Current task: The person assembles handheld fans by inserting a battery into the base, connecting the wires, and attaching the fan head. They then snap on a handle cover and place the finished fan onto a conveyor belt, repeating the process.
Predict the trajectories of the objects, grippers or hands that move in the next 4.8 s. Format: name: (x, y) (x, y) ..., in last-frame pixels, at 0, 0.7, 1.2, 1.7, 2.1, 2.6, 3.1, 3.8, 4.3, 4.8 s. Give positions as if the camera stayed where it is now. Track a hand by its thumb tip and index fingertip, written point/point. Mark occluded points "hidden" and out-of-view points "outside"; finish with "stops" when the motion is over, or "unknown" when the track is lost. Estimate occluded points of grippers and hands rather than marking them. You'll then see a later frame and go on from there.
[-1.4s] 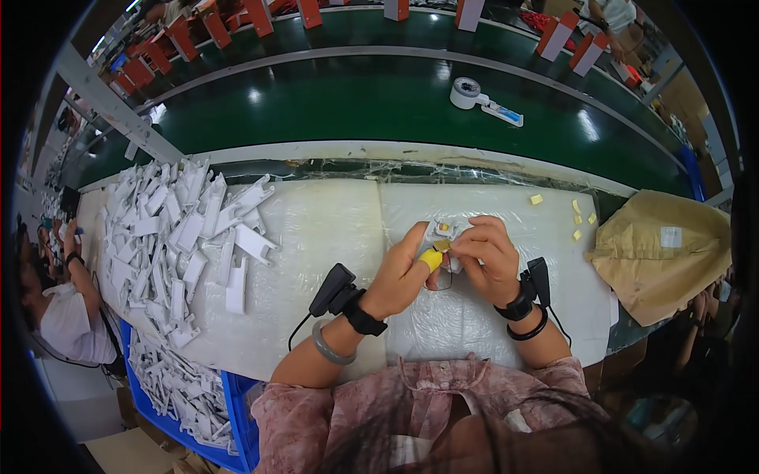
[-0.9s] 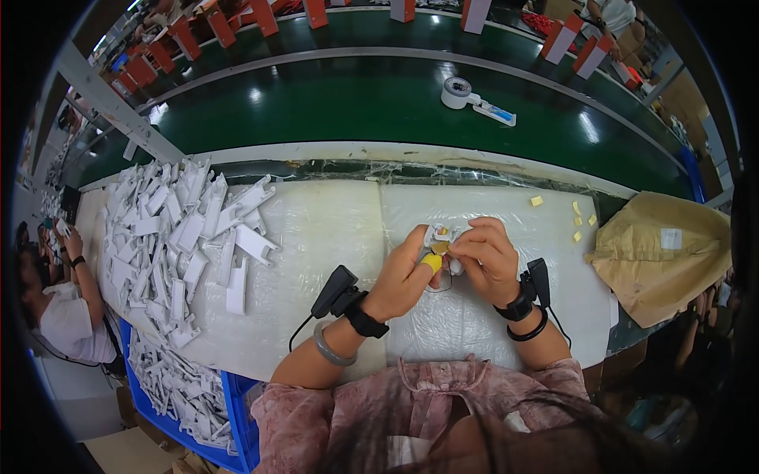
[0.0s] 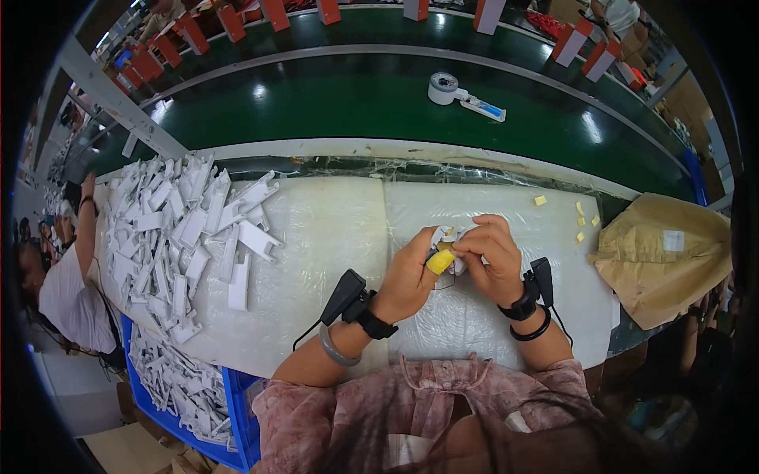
white handheld fan with blue battery: (448, 249) (439, 246) (438, 236) (470, 239) (474, 241) (452, 262) (438, 255) (275, 105) (243, 84) (243, 84)
white handheld fan with blue battery: (464, 97) (464, 97) (464, 97) (464, 97) (464, 97) (464, 97) (464, 97) (464, 97) (464, 97) (407, 55)
left hand: (439, 259)/(445, 239) (425, 235)/(441, 236) (407, 215)/(423, 211) (437, 250)/(445, 233) (443, 266)/(454, 240) (457, 258)/(453, 252) (439, 233)/(444, 226) (280, 111)/(284, 108) (231, 128)/(215, 134) (361, 96)/(377, 81)
right hand: (461, 250)/(459, 248) (451, 259)/(468, 221) (458, 262)/(460, 211) (518, 237)/(487, 184) (481, 238)/(477, 193) (474, 229)/(467, 207) (478, 211)/(469, 222) (469, 223)/(462, 227) (469, 227)/(462, 230) (469, 230)/(463, 232)

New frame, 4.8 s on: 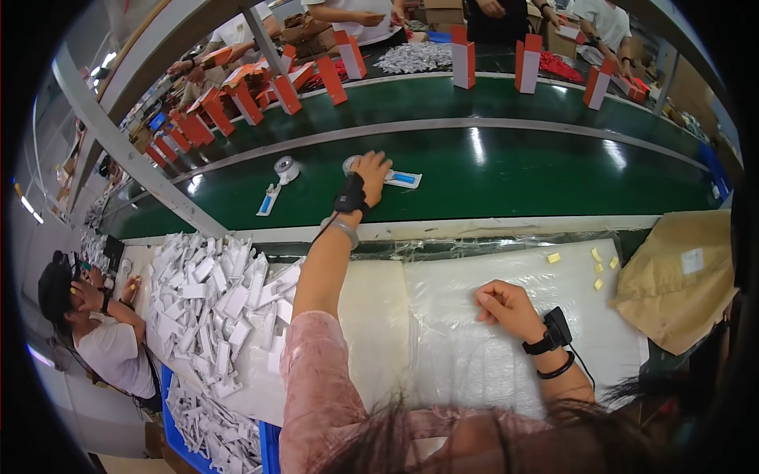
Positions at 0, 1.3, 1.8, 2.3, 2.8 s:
white handheld fan with blue battery: (382, 174) (460, 333) (429, 347) (437, 330) (436, 329)
left hand: (378, 177)/(391, 161) (440, 320)/(422, 290) (436, 328)/(424, 285) (443, 325)/(441, 298) (443, 325)/(444, 312)
right hand: (484, 297)/(479, 299) (464, 324)/(464, 317) (465, 347)/(462, 337) (478, 315)/(483, 312) (468, 328)/(467, 324)

